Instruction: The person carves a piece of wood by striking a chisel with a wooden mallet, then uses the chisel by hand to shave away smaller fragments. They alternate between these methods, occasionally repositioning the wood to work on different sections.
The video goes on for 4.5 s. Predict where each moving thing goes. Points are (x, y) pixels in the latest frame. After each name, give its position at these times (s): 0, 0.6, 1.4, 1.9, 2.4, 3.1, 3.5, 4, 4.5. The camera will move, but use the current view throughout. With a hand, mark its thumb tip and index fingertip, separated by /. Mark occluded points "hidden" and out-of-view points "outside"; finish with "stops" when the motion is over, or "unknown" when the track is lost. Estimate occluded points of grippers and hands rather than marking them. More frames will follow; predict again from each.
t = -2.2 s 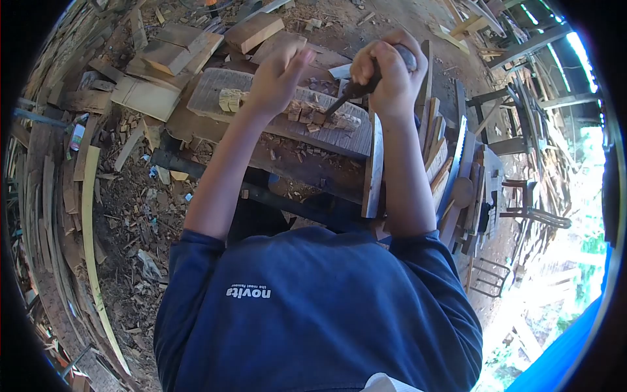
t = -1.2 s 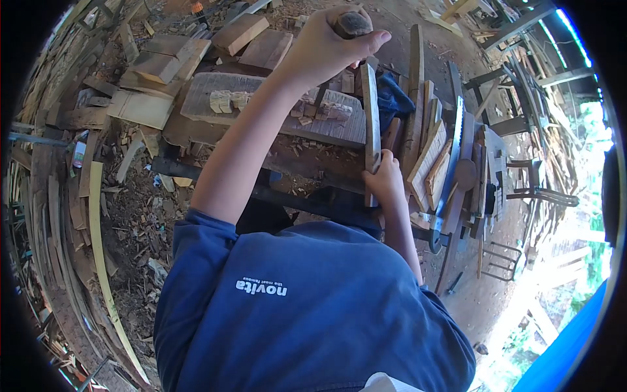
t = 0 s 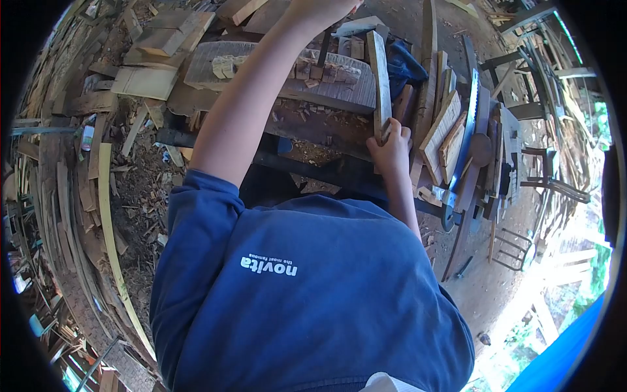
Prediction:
chisel with dark wooden handle: (326, 41) outside outside outside outside outside outside outside (314, 46)
long wooden batten mallet: (381, 93) (512, 7) outside outside outside outside outside hidden (401, 62)
left hand: outside outside/(373, 3) outside/(373, 0) outside outside outside outside outside (359, 4)/outside
right hand: (372, 140)/(392, 120) (505, 57)/(485, 46) (470, 36)/(474, 4) (437, 43)/(448, 11) (441, 43)/outside (435, 23)/outside (428, 16)/outside outside (409, 153)/(425, 127)

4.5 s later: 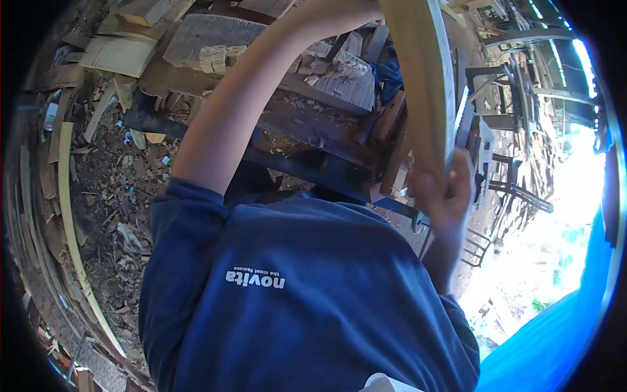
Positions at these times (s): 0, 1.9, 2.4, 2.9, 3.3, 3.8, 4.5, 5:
chisel with dark wooden handle: (339, 43) hidden (410, 64) (336, 99) (333, 99) stops
long wooden batten mallet: (427, 83) (396, 116) stops
notched piece of wood: (284, 63) hidden (291, 62) (306, 65) stops

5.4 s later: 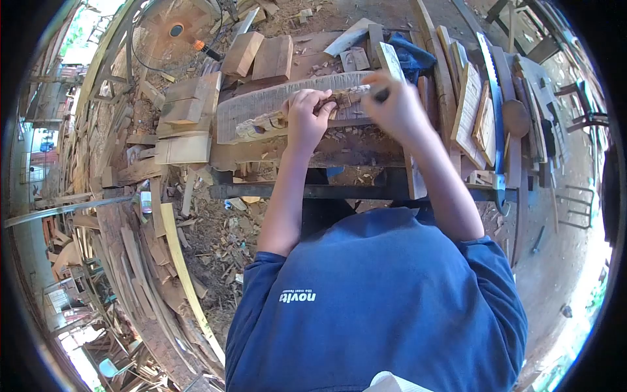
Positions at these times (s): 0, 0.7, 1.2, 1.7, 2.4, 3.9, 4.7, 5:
chisel with dark wooden handle: (376, 95) (346, 47) (326, 40) (319, 33) (382, 55) (307, 23) (287, 16) (280, 18)
left hand: (332, 104)/(328, 94) (330, 107)/(323, 94) (330, 107)/(322, 95) (330, 109)/(323, 98) (332, 109)/(322, 93) (320, 90)/(302, 73) (301, 69)/(285, 49) (291, 4)/outside
right hand: (369, 94)/(369, 77) (341, 3)/outside outside outside outside (291, 0)/outside (263, 20)/outside (271, 54)/(284, 24)

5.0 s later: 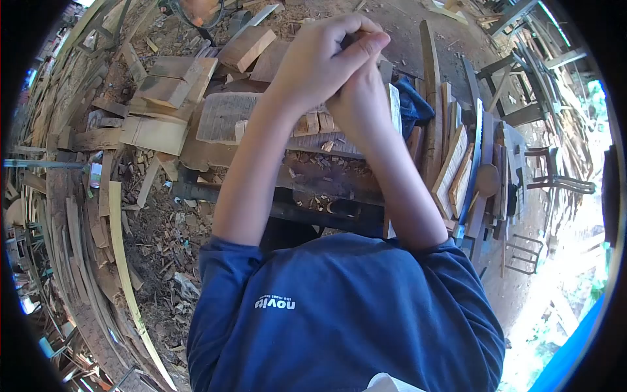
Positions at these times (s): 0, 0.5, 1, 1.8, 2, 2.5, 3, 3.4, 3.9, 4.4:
chisel with dark wooden handle: (351, 43) (360, 35) (336, 43) (364, 47) (368, 52) (370, 52) (368, 53) (372, 59) (355, 113) (342, 143)
long wooden batten mallet: (394, 137) (394, 137) (482, 72) (530, 54) (381, 24) (385, 24) (380, 28) (377, 36) (437, 95) (375, 143)
left hand: (381, 41)/(369, 27) (394, 34)/(383, 42) (364, 29)/(353, 41) (390, 46)/(378, 47) (397, 49)/(385, 50) (399, 52)/(389, 52) (399, 58)/(390, 57) (402, 65)/(392, 62) (382, 102)/(372, 105) (329, 148)/(322, 156)
right hand: (319, 74)/(345, 49) (379, 201)/(411, 172) (473, 145)/(470, 139) (530, 58)/(513, 53) (453, 116)/(462, 106) (457, 101)/(464, 89) (453, 104)/(456, 83) (450, 116)/(455, 93) (446, 165)/(451, 156) (389, 211)/(400, 205)

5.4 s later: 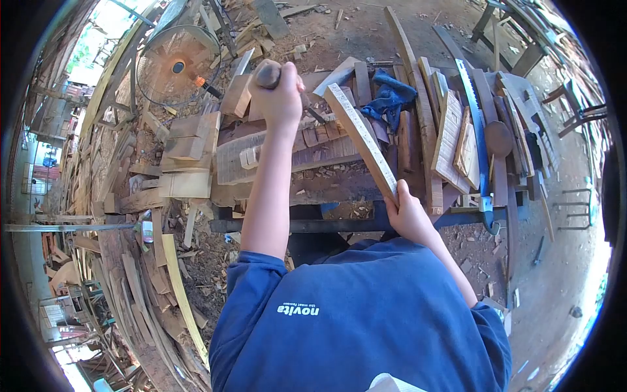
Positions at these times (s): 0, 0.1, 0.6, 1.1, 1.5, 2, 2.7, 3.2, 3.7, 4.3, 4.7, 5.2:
chisel with dark wooden handle: (292, 96) (293, 92) (319, 63) (293, 77) (289, 78) (282, 79) (278, 83) (284, 80) (287, 73) (288, 72) (294, 76) (302, 96)
long wooden batten mallet: (364, 142) (364, 141) (365, 144) (364, 140) (364, 140) (364, 140) (375, 53) (284, 15) outside (412, 23) (377, 14) (377, 58)
left hand: (292, 64)/(284, 78) (293, 61)/(289, 75) (336, 55)/(326, 64) (306, 52)/(299, 68) (301, 52)/(294, 68) (293, 53)/(289, 70) (288, 58)/(283, 71) (301, 67)/(296, 78) (300, 61)/(299, 71) (305, 65)/(301, 66) (311, 67)/(305, 68) (317, 88)/(310, 94)
right hand: (388, 199)/(398, 192) (389, 199)/(399, 192) (389, 198)/(399, 191) (389, 196)/(399, 190) (390, 198)/(398, 190) (388, 197)/(398, 190) (399, 128)/(409, 111) (356, 51)/(367, 34) (351, 45)/(365, 30) (340, 36)/(351, 17) (346, 44)/(352, 21) (402, 121)/(411, 102)

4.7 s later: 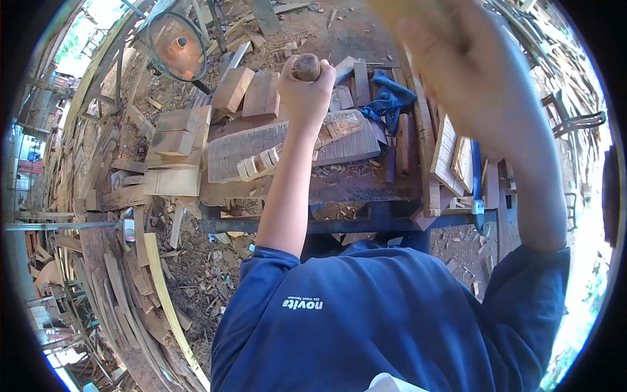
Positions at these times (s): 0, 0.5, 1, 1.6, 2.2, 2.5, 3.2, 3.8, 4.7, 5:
chisel with dark wooden handle: (307, 71) (314, 93) (291, 159) (266, 155) (237, 144) (265, 112) (257, 112) stops
long wooden batten mallet: (411, 20) (394, 60) (384, 132) (383, 148) stops
notched piece of wood: (301, 145) (301, 145) (301, 145) (296, 148) (305, 141) (307, 141) (309, 135) stops
left hand: (326, 64)/(318, 64) (331, 85)/(322, 90) (269, 158)/(272, 165) (208, 172)/(229, 172) (187, 174)/(200, 173) (228, 104)/(235, 112) (264, 97)/(267, 105) stops
right hand: (400, 46)/(401, 24) (421, 126)/(429, 108) (397, 188)/(407, 171) (322, 127)/(326, 101) (350, 155)/(350, 136) (336, 150)/(331, 127) (341, 133)/(339, 131) (340, 148)/(345, 131) (340, 140)/(340, 133) (334, 124)/(330, 127)

